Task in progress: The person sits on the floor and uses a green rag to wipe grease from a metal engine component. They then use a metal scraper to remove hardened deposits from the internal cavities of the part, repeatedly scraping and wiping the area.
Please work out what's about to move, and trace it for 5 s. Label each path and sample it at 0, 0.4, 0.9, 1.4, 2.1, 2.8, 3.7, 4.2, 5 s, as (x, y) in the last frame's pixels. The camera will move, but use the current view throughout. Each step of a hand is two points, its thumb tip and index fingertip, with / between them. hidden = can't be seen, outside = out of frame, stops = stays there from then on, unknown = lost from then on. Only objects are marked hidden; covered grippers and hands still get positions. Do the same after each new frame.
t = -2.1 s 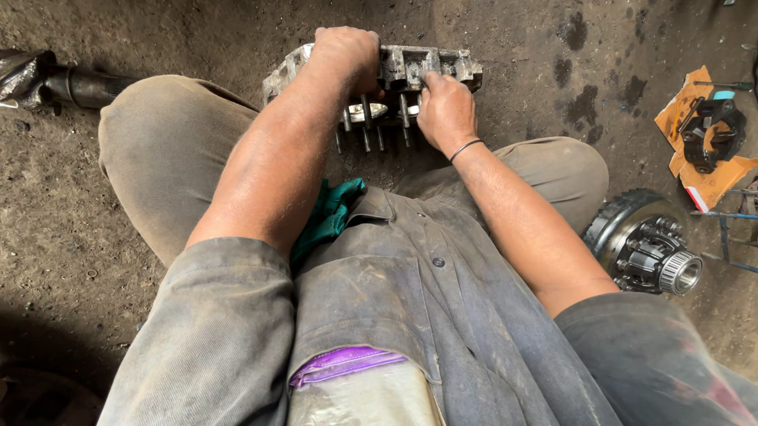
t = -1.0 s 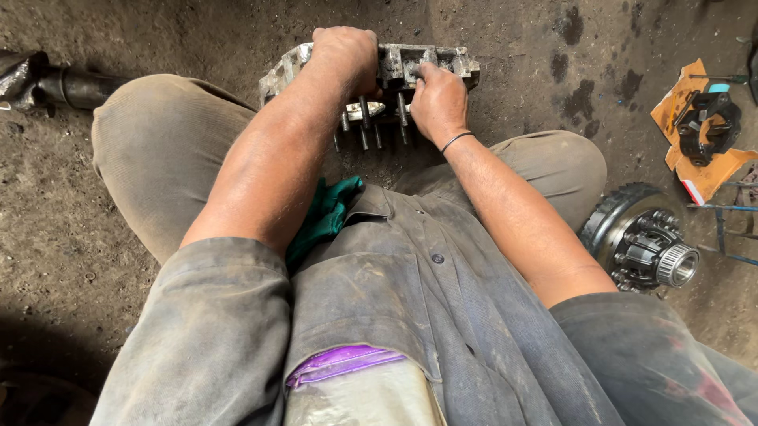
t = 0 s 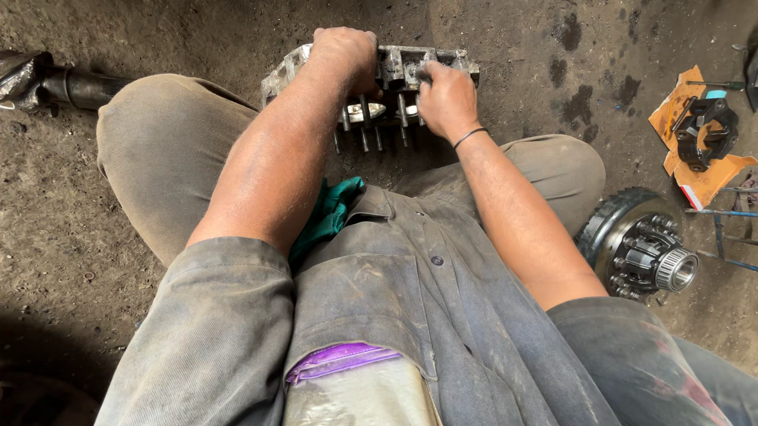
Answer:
metal scraper: hidden hidden hidden hidden (435, 122) (412, 135) (399, 135) (419, 122) (458, 96)
left hand: (378, 96)/(359, 55) (378, 96)/(360, 55) (379, 96)/(361, 55) (380, 95)/(361, 54) (377, 95)/(356, 50) (381, 98)/(357, 55) (382, 100)/(366, 64) (381, 110)/(363, 81) (386, 107)/(366, 76)
right hand: (424, 85)/(421, 75) (413, 80)/(410, 70) (428, 92)/(420, 71) (421, 85)/(414, 70) (421, 99)/(412, 72) (403, 96)/(402, 92) (399, 93)/(397, 99) (416, 76)/(419, 77) (416, 90)/(420, 91)

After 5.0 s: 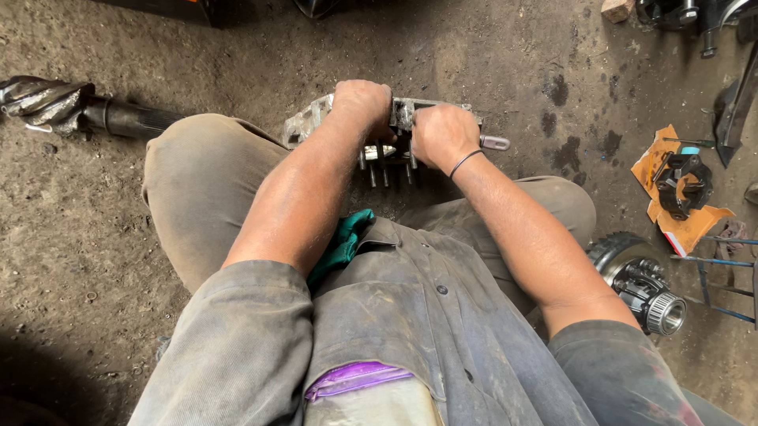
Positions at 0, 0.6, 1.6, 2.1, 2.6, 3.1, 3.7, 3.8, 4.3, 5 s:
metal scraper: (459, 135) (452, 121) (453, 124) (460, 150) (436, 157) (418, 157) (404, 156) (404, 158) (405, 163) (413, 160)
left hand: (393, 143)/(375, 115) (391, 145)/(375, 118) (390, 142)/(376, 113) (388, 142)/(367, 113) (388, 148)/(370, 103) (386, 146)/(370, 108) (374, 134)/(371, 123) (375, 134)/(371, 121) (374, 127)/(372, 119) (379, 139)/(371, 124)
right hand: (421, 129)/(424, 130) (421, 117)/(421, 120) (417, 115)/(421, 116) (424, 149)/(429, 138) (426, 140)/(427, 137) (407, 134)/(412, 117) (409, 124)/(404, 122) (409, 124)/(405, 119) (408, 131)/(407, 120) (413, 131)/(409, 125)

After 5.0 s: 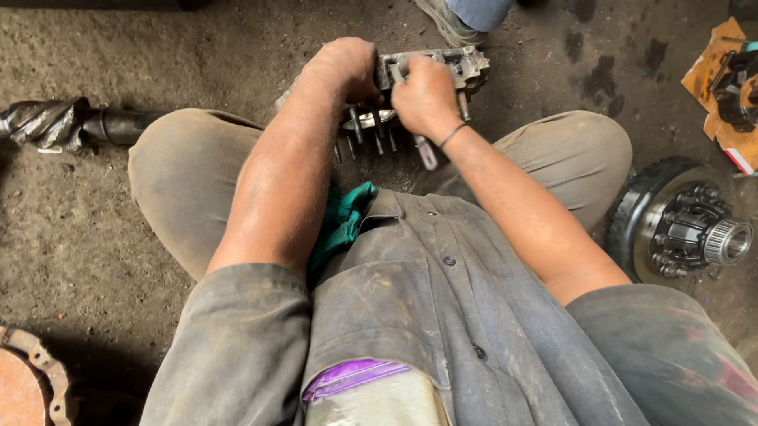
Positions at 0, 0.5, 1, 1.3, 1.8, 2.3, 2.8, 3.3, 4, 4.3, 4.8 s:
metal scraper: (412, 117) (423, 131) (420, 136) (399, 139) (416, 131) (414, 114) (427, 67) (443, 9) (450, 26) (454, 31) (456, 38)
right hand: (407, 85)/(402, 79) (411, 101)/(406, 99) (408, 102)/(405, 100) (396, 102)/(399, 95) (402, 99)/(401, 88) (404, 85)/(400, 78) (417, 65)/(408, 57) (405, 41)/(405, 47) (414, 36)/(403, 43) (413, 44)/(407, 50) (419, 45)/(415, 55)

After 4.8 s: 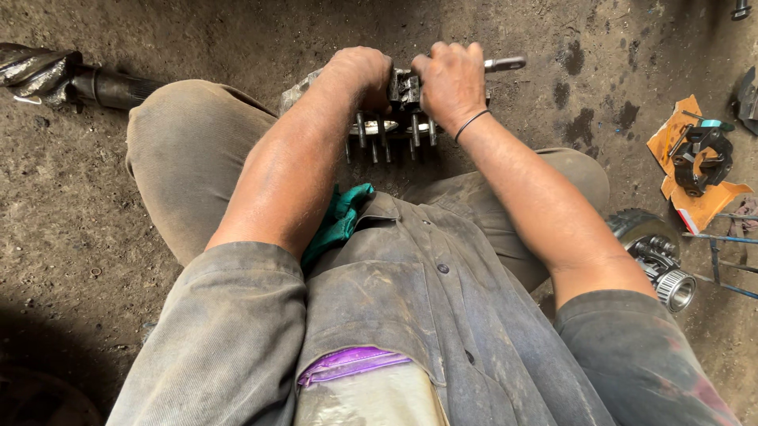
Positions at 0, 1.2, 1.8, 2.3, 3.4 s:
metal scraper: (464, 69) (463, 88) (468, 89) (466, 83) (463, 93)
right hand: (429, 69)/(423, 77) (430, 88)/(418, 89) (433, 91)/(423, 93) (430, 83)/(425, 90) (430, 89)/(423, 96)

